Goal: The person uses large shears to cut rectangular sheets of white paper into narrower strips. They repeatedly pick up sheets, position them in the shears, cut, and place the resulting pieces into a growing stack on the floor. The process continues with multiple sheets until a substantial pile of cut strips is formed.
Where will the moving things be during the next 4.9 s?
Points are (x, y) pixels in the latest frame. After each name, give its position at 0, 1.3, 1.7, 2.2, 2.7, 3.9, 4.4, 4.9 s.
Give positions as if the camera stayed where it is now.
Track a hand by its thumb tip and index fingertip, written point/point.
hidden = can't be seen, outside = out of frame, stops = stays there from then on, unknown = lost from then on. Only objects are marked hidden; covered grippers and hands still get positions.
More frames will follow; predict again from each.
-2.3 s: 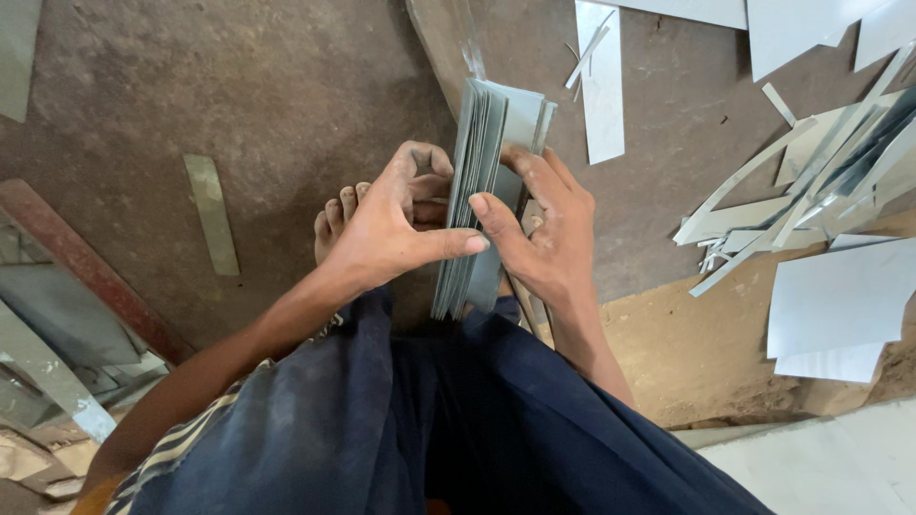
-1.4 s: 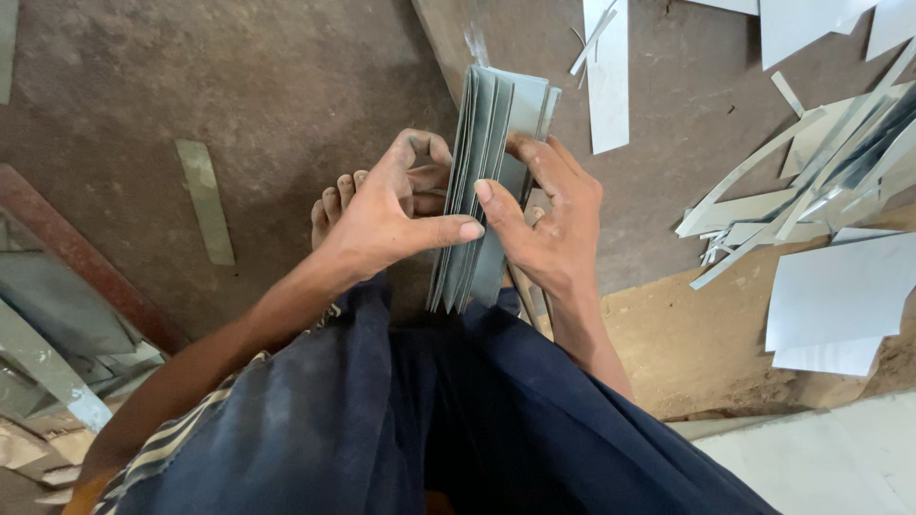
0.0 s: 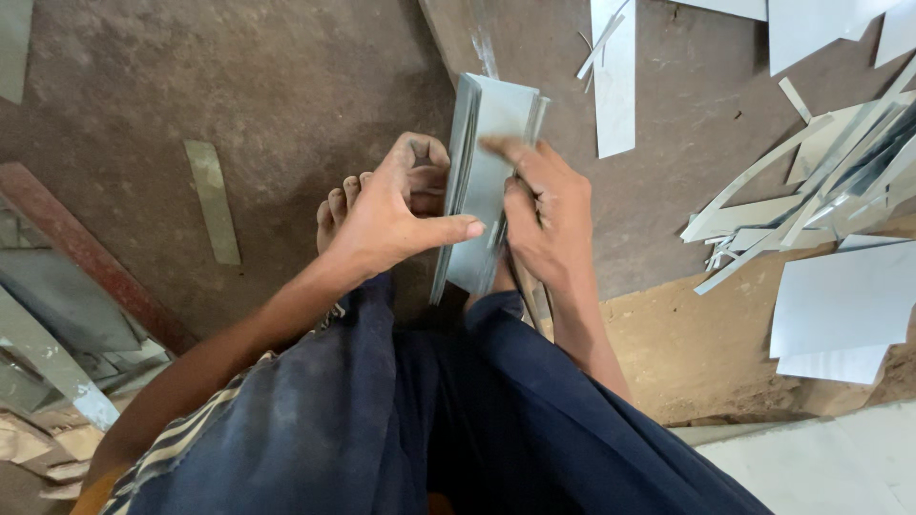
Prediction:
left hand: (473, 225)/(445, 163) (468, 227)/(445, 161) (466, 224)/(444, 160) (468, 221)/(443, 159) (476, 230)/(442, 158) (461, 224)/(438, 155) (459, 219)/(437, 154) (440, 205)/(435, 155)
right hand: (518, 184)/(503, 128) (466, 192)/(490, 142) (465, 191)/(487, 143) (478, 186)/(492, 142) (459, 188)/(495, 149) (462, 179)/(487, 139) stops

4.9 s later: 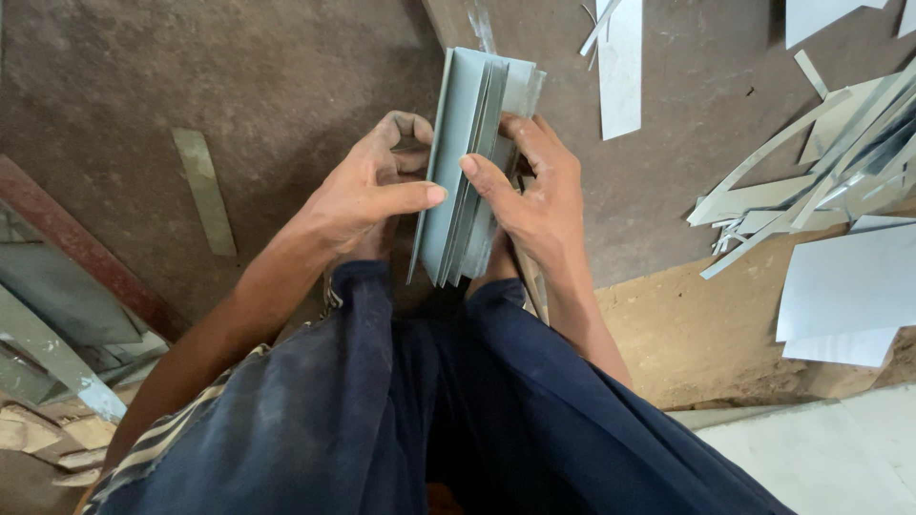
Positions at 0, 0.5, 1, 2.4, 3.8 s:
stack of white rectangular sheets: (475, 163) (478, 162) (478, 161) (509, 158) (458, 108)
left hand: (438, 191)/(432, 139) (450, 198)/(432, 139) (449, 198)/(429, 139) (368, 128)/(308, 55) (444, 214)/(430, 105)
right hand: (466, 164)/(488, 125) (473, 162)/(485, 120) (474, 161)/(490, 119) (518, 153)/(542, 108) (473, 145)/(511, 78)

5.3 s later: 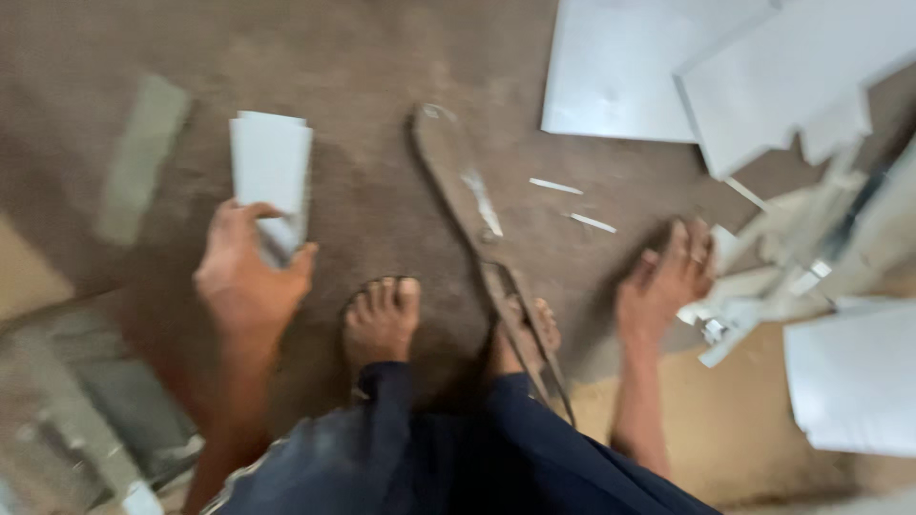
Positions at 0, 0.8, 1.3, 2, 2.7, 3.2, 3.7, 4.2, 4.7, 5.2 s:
stack of white rectangular sheets: (272, 179) (504, 207) (560, 134) (540, 144) stops
large metal shears: (487, 250) (487, 250) (487, 250) (487, 250) (500, 241) (517, 231) (518, 230) (519, 228) (520, 228) (527, 232)
grey-green template strip: (143, 160) (143, 160) (142, 138) (390, 150) (397, 33) (423, 39) (439, 83) (441, 74) (455, 126) (477, 174)
white rectangular sheet: hidden hidden hidden (592, 158) (434, 28) (450, 31) (462, 54) (464, 48) (464, 96) (475, 152)
long white offcut: (708, 265) (679, 287) stops
left hand: (309, 249)/(265, 210) (507, 264)/(486, 219) (161, 183)/(86, 147) (414, 219)/(379, 162) (414, 15)/outside (428, 11)/outside (446, 64)/(390, 9) (452, 65)/(395, 11) (470, 133)/(420, 76) (492, 192)/(448, 143)
right hand: (648, 254)/(673, 220) (501, 282)/(530, 240) (580, 173)/(604, 143) (590, 228)/(598, 204) (557, 379)/(566, 354) (554, 403)/(562, 385) (554, 400)/(561, 385) (548, 390)/(558, 381) (543, 385)/(551, 376) (536, 386)/(544, 377)

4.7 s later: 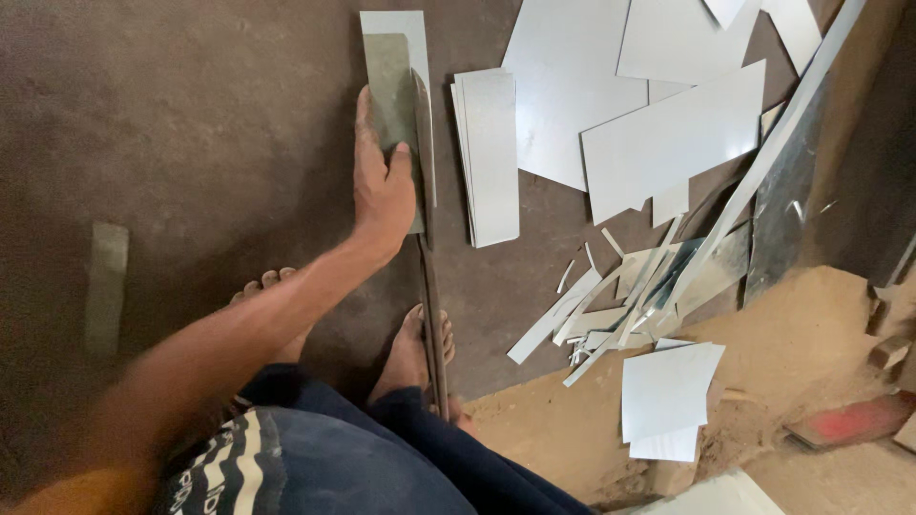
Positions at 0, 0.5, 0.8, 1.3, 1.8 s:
large metal shears: (426, 243) (433, 248) (423, 246) (422, 262) (422, 262)
grey-green template strip: (392, 126) (403, 178) (326, 133) (212, 117) (423, 161)
white rectangular sheet: (405, 100) (404, 157) (327, 109) (246, 124) (219, 132)
white rectangular sheet: hidden hidden hidden (498, 150) (448, 212)
left hand: (404, 137)/(363, 67) (413, 200)/(378, 141) (353, 157)/(290, 82) (180, 159)/(162, 123) (424, 231)/(388, 144)
right hand: (423, 403)/(431, 395) (416, 404)/(425, 395) (426, 416)/(438, 408) (500, 194)/(528, 179) (456, 271)/(460, 253)

